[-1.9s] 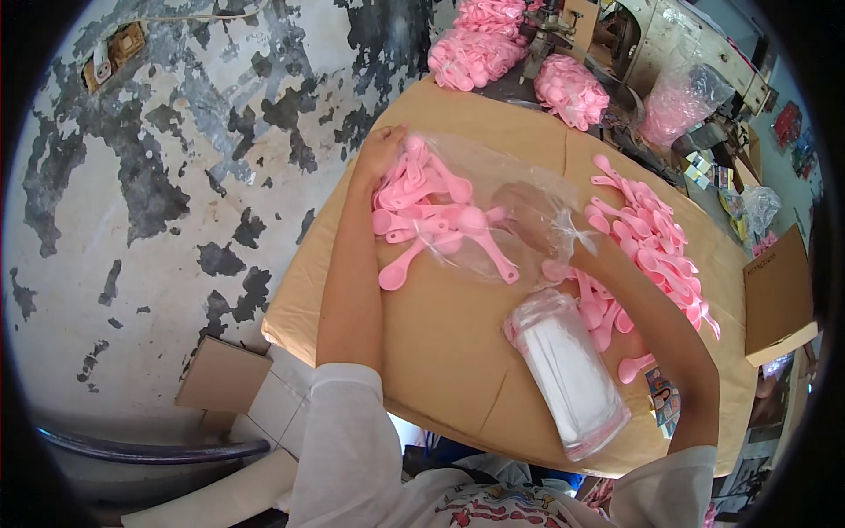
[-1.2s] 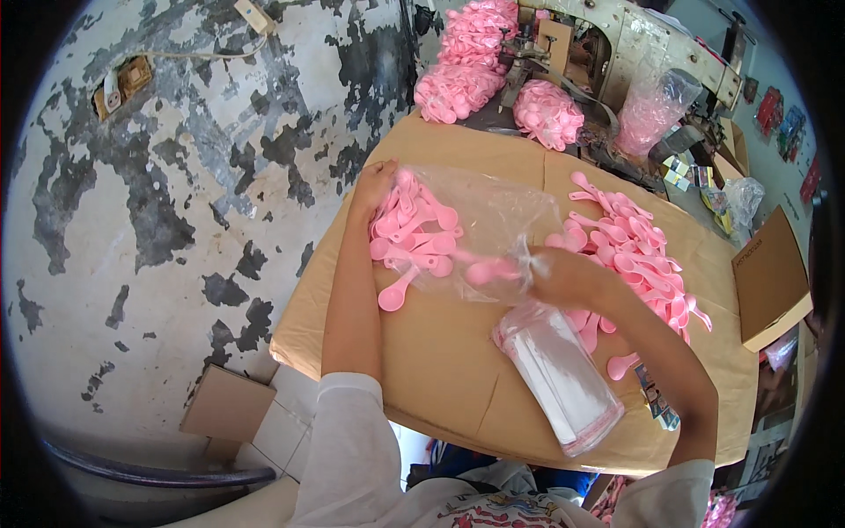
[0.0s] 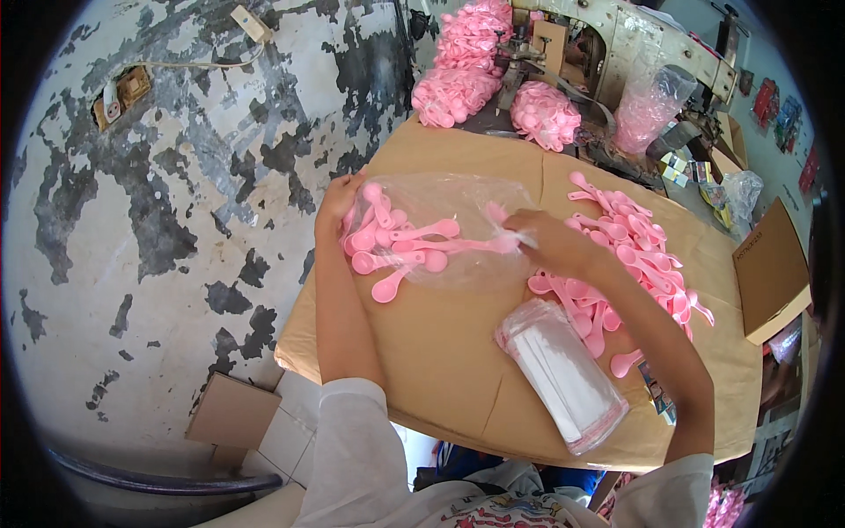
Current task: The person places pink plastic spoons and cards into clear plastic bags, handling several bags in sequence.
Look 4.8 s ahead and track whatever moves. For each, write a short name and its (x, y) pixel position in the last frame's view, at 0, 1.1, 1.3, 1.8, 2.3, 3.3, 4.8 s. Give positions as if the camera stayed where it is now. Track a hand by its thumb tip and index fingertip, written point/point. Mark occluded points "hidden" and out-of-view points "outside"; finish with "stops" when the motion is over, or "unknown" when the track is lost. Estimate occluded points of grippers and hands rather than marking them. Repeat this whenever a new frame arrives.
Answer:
large clear plastic bag: (442, 231) (444, 226) (444, 235) (451, 221) (451, 239) (463, 229) (461, 235)
bunch of pink plastic spoons: (396, 238) (396, 238) (387, 239) (392, 229) (391, 233) (403, 218) (410, 220)
left hand: (364, 168)/(366, 180) (372, 159)/(376, 172) (367, 168)/(370, 179) (365, 158)/(370, 171) (374, 160)/(380, 173) (385, 159)/(390, 172) (393, 160)/(397, 175)
right hand: (522, 237)/(509, 219) (516, 238)/(504, 220) (434, 252)/(412, 225) (617, 219)/(603, 187) (425, 274)/(407, 245) (468, 225)/(455, 208) (451, 214)/(455, 201)

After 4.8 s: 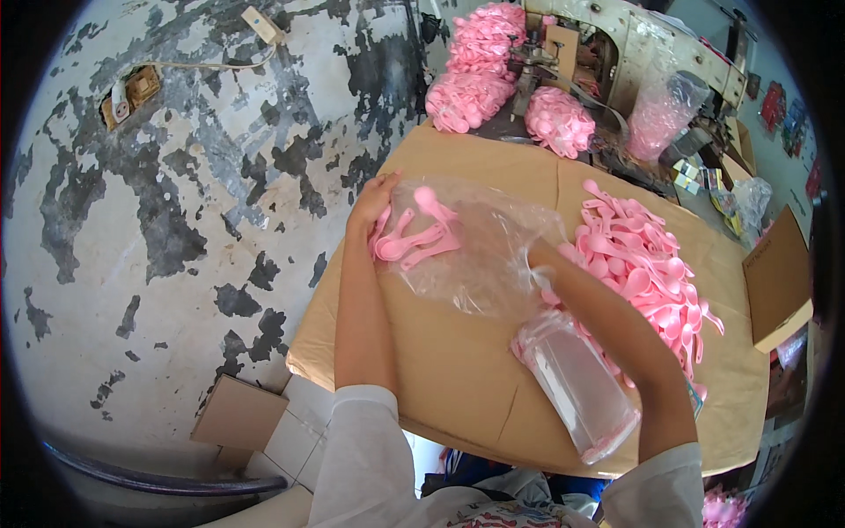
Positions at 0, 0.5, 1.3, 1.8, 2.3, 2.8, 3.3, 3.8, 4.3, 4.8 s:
large clear plastic bag: (469, 246) (460, 243) (461, 241) (486, 246) (444, 236) (329, 247) (268, 382) hidden hidden hidden
bunch of pink plastic spoons: (417, 231) (397, 246) (397, 246) (417, 242) (478, 248) hidden hidden hidden hidden hidden
left hand: (400, 170)/(403, 185) (385, 169)/(389, 185) (384, 163)/(394, 183) (407, 172)/(398, 187) (377, 168)/(375, 178) (249, 236)/(257, 232) (296, 400)/(281, 388) (515, 437)/(493, 410) (585, 412)/(551, 373) (579, 420)/(583, 391)
right hand: (459, 225)/(462, 212) (565, 250)/(552, 229) (585, 253)/(579, 223) (441, 268)/(419, 239) (512, 253)/(507, 235) (725, 358)/(730, 334) (725, 396)/(725, 392) (657, 470)/(667, 425) (604, 430)/(631, 377) (607, 389)/(618, 374)

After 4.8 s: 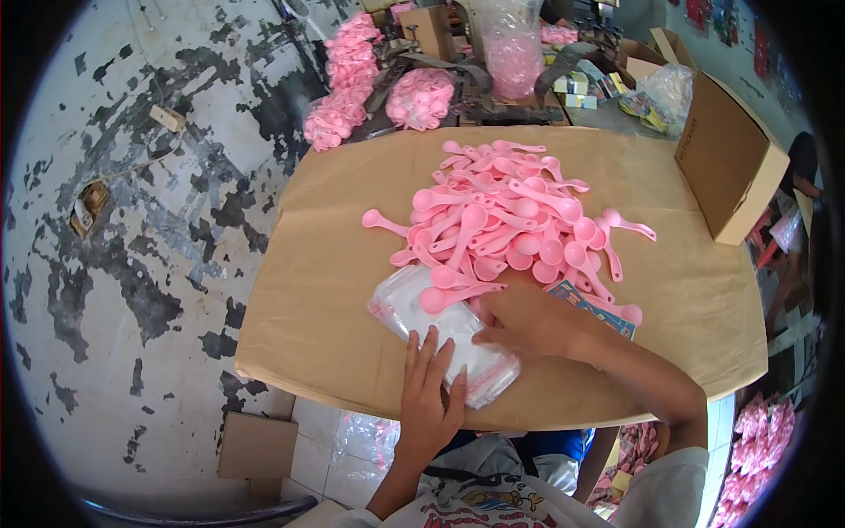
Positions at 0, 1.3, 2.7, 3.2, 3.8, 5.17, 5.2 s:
small clear plastic sleeve: hidden (476, 341) (427, 214) (463, 222) (497, 259) (509, 233) (520, 217)
blue picture card with yellow back: (578, 301) hidden (504, 237) (500, 243) (484, 257) (495, 238) (508, 221)
pink plastic spoon: hidden hidden hidden hidden hidden (555, 228) (566, 212)
left hand: (457, 371)/(450, 341) (476, 364)/(483, 325) (463, 210)/(475, 206) (478, 218)/(488, 215) (480, 243)/(489, 210) (478, 226)/(503, 213) (473, 219)/(501, 205)
right hand: (477, 335)/(496, 317) (521, 294)/(511, 279) (526, 242)/(522, 232) (518, 245)/(508, 234) (512, 253)/(498, 244) (583, 225)/(575, 208) (594, 210)/(587, 194)

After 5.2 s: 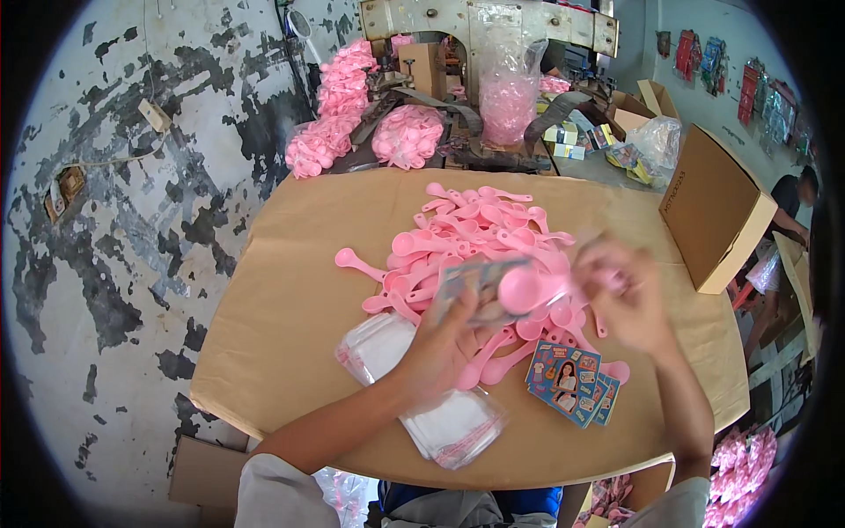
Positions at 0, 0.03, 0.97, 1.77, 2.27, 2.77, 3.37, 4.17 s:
small clear plastic sleeve: (502, 289) (516, 274) (526, 337) (523, 355) (509, 352) (530, 369) (536, 377) (501, 317)
blue picture card with yellow back: (486, 293) (502, 276) (523, 356) (517, 376) (507, 369) (528, 385) (535, 384) (502, 324)
pink plastic spoon: (552, 286) (566, 271) (527, 311) (531, 331) (516, 324) (535, 344) (544, 343) (498, 265)
left hand: (469, 280)/(493, 266) (464, 271)/(493, 258) (500, 301)/(504, 278) (513, 321)/(514, 276) (489, 295)/(509, 295) (513, 321)/(528, 315) (512, 337)/(526, 333) (482, 305)/(467, 264)
right hand: (582, 284)/(574, 266) (595, 269)/(589, 252) (543, 267)/(540, 234) (588, 226)/(597, 227) (646, 260)/(641, 247) (545, 352)/(534, 328) (571, 345)/(550, 339) (586, 341)/(556, 338)

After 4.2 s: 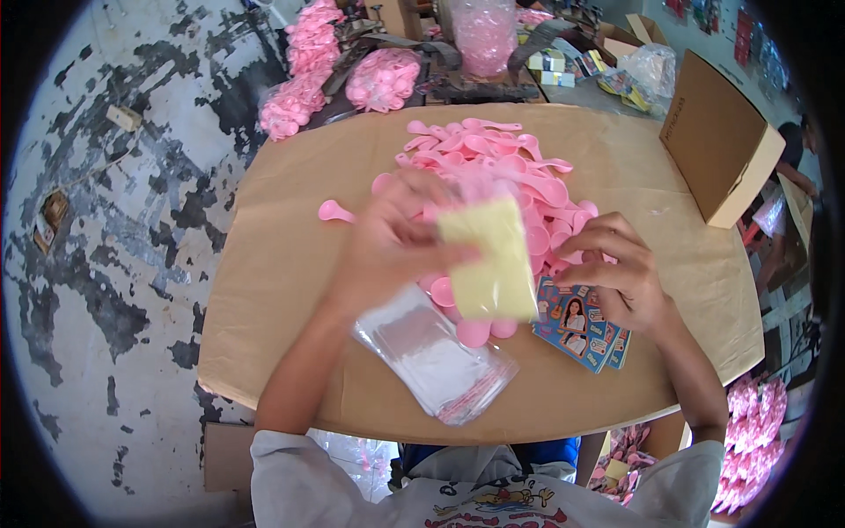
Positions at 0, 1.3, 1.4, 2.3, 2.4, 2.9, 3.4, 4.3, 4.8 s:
small clear plastic sleeve: (486, 251) (289, 236) stops
blue picture card with yellow back: (487, 260) (289, 237) stops
pink plastic spoon: (475, 191) (289, 231) stops
small clear plastic sleeve: hidden (498, 261) (499, 239) (403, 237) (416, 231) (441, 275) (485, 292) (447, 255) (467, 272)
blue picture card with yellow back: (573, 322) (573, 322) (573, 322) (531, 273) (526, 287) (473, 285) (469, 285) (414, 258) (436, 269)
pink plastic spoon: hidden hidden hidden hidden hidden hidden hidden (631, 202) (530, 286)
left hand: (467, 241)/(445, 196) (503, 284)/(511, 266) (510, 252)/(527, 243) (474, 254)/(472, 231) (481, 261)/(477, 235) (496, 295)/(499, 227) (509, 330)/(506, 258) (461, 260)/(436, 211) (486, 284)/(469, 220)
right hand: (591, 275)/(556, 273) (512, 269)/(522, 220) (515, 279)/(517, 221) (543, 286)/(531, 281) (540, 294)/(526, 286) (508, 300)/(492, 287) (507, 295)/(505, 289) (637, 214)/(639, 199) (573, 271)/(565, 262)

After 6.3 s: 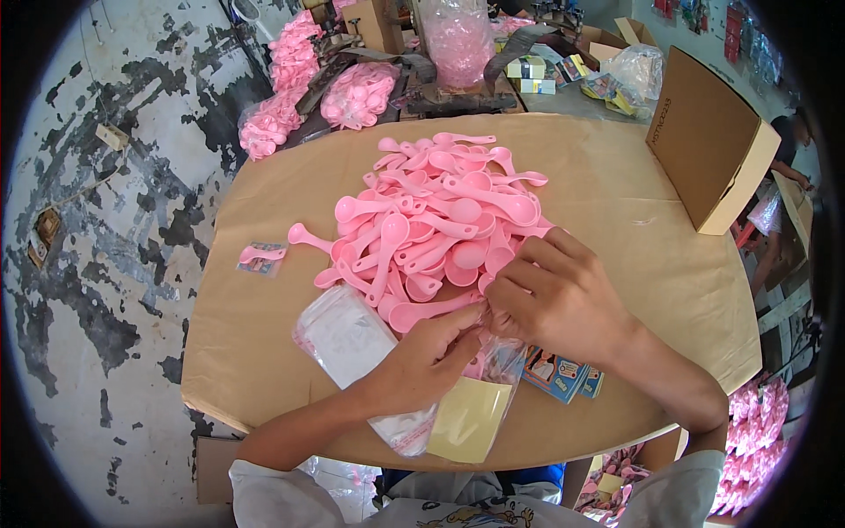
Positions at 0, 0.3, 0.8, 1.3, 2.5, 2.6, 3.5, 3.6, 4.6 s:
small clear plastic sleeve: (478, 396) (478, 380) (486, 342) (490, 339) (476, 372) (476, 369) (445, 342) (330, 238) (239, 281)
blue picture card with yellow back: (469, 418) (477, 402) (486, 363) (488, 359) (472, 377) (471, 376) (442, 352) (329, 251) (237, 283)
pink plastic spoon: (478, 366) (461, 345) (475, 314) (478, 302) (481, 314) (481, 311) (398, 303) (366, 300) (237, 282)
left hand: (479, 337)/(495, 310) (463, 294)/(489, 288) (463, 287)/(491, 285) (475, 293)/(494, 277) (462, 305)/(476, 309) (461, 300)/(476, 307) (445, 312)/(429, 264) (338, 237)/(299, 152) (408, 411)/(392, 401)
right hand: (512, 308)/(508, 290) (645, 189)/(638, 183) (533, 297)/(516, 268) (523, 291)/(508, 280) (540, 332)/(516, 320) (540, 326)/(519, 313) (538, 323)/(517, 310) (511, 328)/(496, 307) (462, 313)/(463, 308)

